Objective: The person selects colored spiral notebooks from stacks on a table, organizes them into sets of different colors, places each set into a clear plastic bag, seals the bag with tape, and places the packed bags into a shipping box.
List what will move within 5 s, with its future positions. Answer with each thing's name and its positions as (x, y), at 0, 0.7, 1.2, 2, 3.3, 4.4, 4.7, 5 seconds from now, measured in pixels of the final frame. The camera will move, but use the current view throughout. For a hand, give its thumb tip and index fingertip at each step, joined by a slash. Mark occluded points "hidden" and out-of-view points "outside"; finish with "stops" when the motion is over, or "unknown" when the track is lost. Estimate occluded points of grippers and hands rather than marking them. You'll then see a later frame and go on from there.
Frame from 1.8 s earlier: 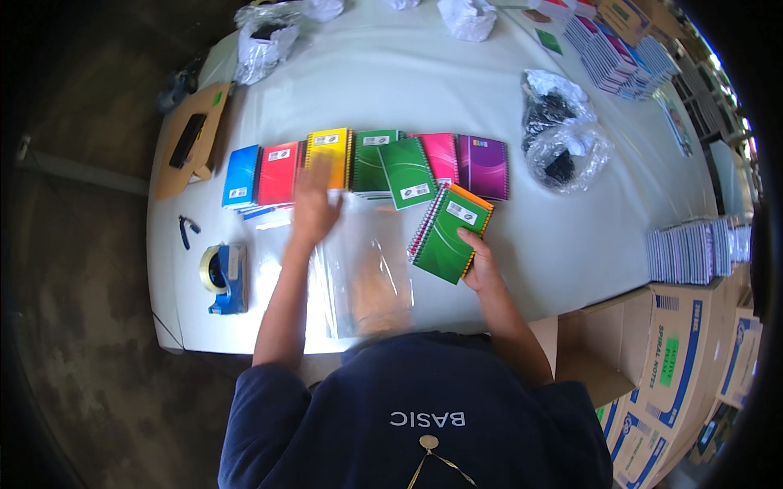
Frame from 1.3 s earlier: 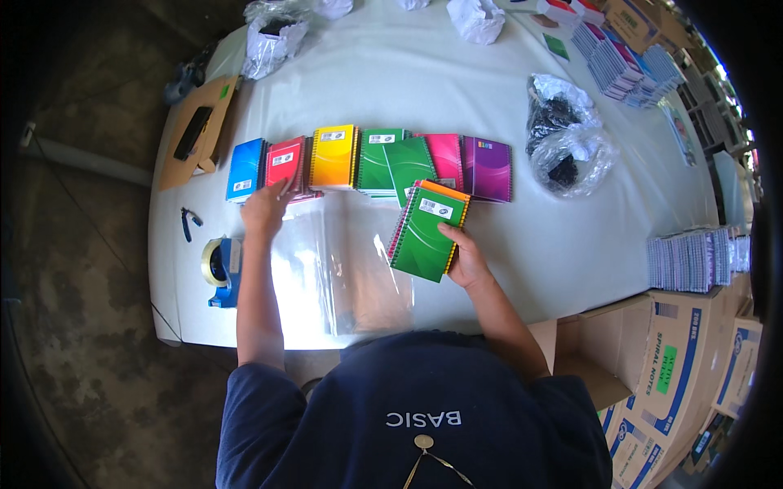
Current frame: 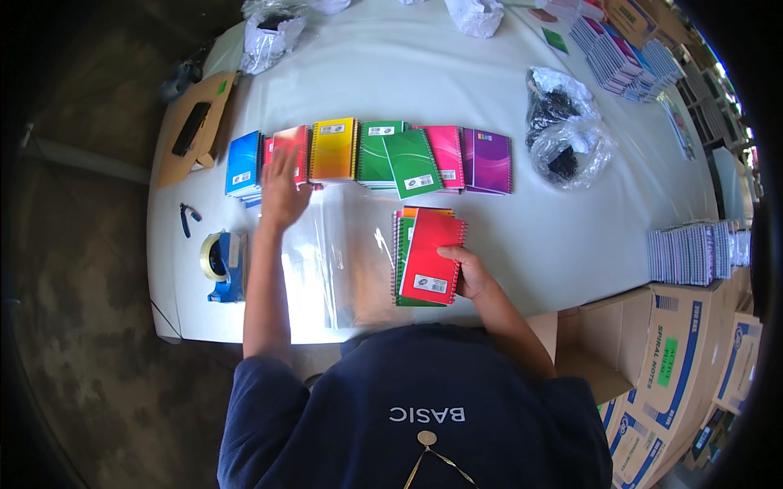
stack of assorted spiral notebooks: (429, 257) (433, 249) (478, 222) (448, 245) (516, 285) (322, 270) (332, 270) (336, 276)
green spiral notebook: (412, 163) (415, 162) (452, 203) (423, 240) hidden hidden hidden hidden
red spiral notebook: (433, 257) (436, 249) (493, 226) (457, 260) hidden hidden hidden hidden
yellow spiral notebook: (333, 149) (333, 149) (333, 149) (388, 165) (522, 295) hidden hidden hidden
left hand: (304, 180)/(302, 153) (411, 194)/(418, 155) (477, 231)/(459, 214) (353, 185)/(354, 186) (425, 292)/(405, 252) (320, 291)/(307, 253) (336, 294)/(326, 255) (336, 295)/(322, 257)
right hand: (440, 250)/(424, 240) (443, 240)/(429, 232) (485, 242)/(465, 218) (466, 227)/(445, 224) (535, 296)/(520, 268) (326, 290)/(341, 249) (321, 295)/(338, 251) (331, 301)/(349, 257)

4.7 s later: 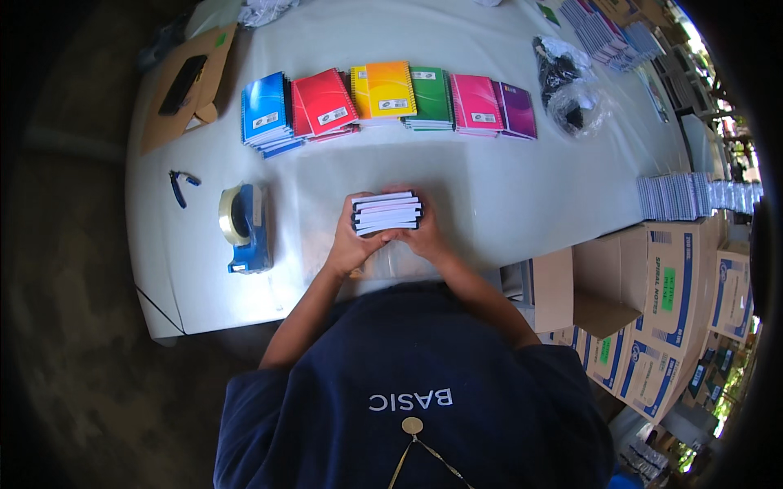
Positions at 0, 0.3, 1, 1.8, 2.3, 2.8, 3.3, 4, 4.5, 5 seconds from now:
stack of assorted spiral notebooks: (387, 213) (393, 218) (397, 227) (401, 230) (405, 216) (428, 194) (404, 211) (435, 198) (432, 201) (428, 200)
yellow spiral notebook: hidden hidden hidden hidden (411, 218) (436, 194) hidden hidden hidden hidden
red spiral notebook: (324, 101) (324, 101) (324, 101) (324, 101) (324, 101) (359, 110) (394, 149) (433, 199) (430, 202) (424, 200)
left hand: (395, 238)/(373, 199) (393, 240)/(371, 201) (388, 253)/(367, 231) (402, 246)/(393, 216) (403, 229)/(396, 208) (332, 126)/(333, 134) (401, 232)/(393, 195) (393, 113)/(399, 90) (404, 143)/(409, 114) (421, 118)/(428, 102)
right hand: (380, 240)/(393, 192) (394, 244)/(408, 196) (396, 251)/(409, 195) (391, 251)/(405, 211) (417, 222)/(413, 191) (440, 194)/(431, 179) (399, 233)/(416, 189) (442, 196)/(436, 186) (440, 199)/(436, 185) (435, 200)/(432, 183)

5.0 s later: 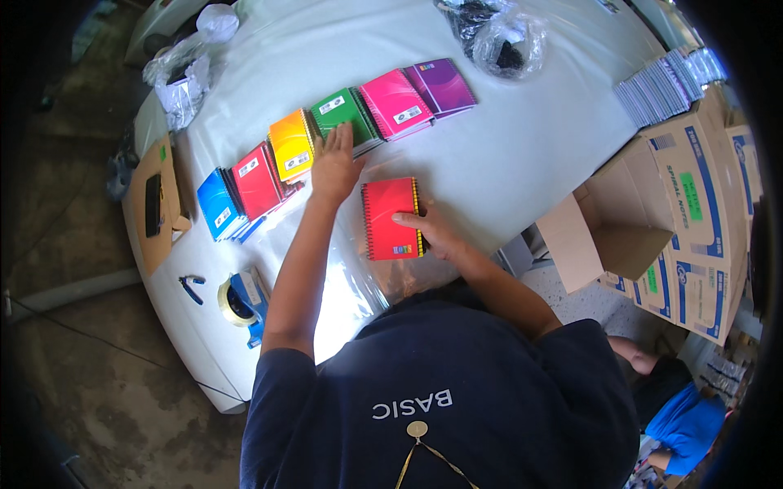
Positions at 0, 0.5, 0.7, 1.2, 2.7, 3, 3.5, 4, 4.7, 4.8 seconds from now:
stack of assorted spiral notebooks: (393, 219) (400, 227) (403, 234) (373, 244) (356, 258) (364, 263) (356, 245) stops
red spiral notebook: (391, 219) (400, 230) (389, 257) hidden hidden hidden hidden hidden hidden hidden
green spiral notebook: (344, 120) (383, 172) (409, 232) hidden (382, 248) hidden hidden hidden hidden hidden
blue spiral notebook: (218, 203) (218, 203) (218, 203) (218, 203) (361, 280) (361, 272) (359, 259) (352, 240) stops
left hand: (352, 145)/(351, 127) (348, 185)/(339, 185) (370, 216)/(388, 204) (391, 267)/(356, 228) (357, 282)/(318, 232) (382, 282)/(338, 243) (370, 275)/(346, 249) (352, 248)/(318, 250) (318, 265)/(279, 270) (328, 275)/(325, 280)
right hand: (396, 218)/(393, 199) (411, 205)/(399, 198) (422, 197)/(397, 206) (386, 268)/(377, 217) (375, 280)/(358, 223) (371, 293)/(362, 230) (362, 269)/(371, 226) (365, 232)/(387, 216) (402, 215)/(411, 215) (400, 225)/(413, 225)

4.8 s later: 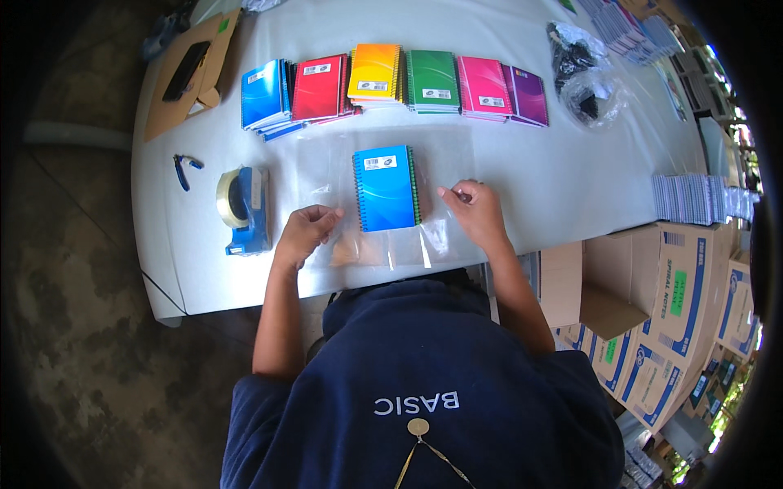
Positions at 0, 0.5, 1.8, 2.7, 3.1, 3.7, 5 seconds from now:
stack of assorted spiral notebooks: (387, 188) (391, 190) (398, 184) (389, 190) (386, 185) (389, 172) (390, 174)
clear plastic wrapping sheet: (387, 199) (397, 202) (398, 201) (393, 204) (387, 196) (389, 175) (390, 174)
left hand: (345, 210)/(335, 215) (399, 210)/(393, 199) (253, 229)/(236, 222) (390, 172)/(368, 183) (370, 177)/(350, 156) (386, 198)/(379, 174) (226, 226)/(239, 225)
right hand: (440, 192)/(449, 197) (403, 200)/(413, 213) (406, 208)/(394, 175) (393, 213)/(386, 141) (393, 191)/(423, 146) (401, 164)/(413, 134) (398, 192)/(404, 162)

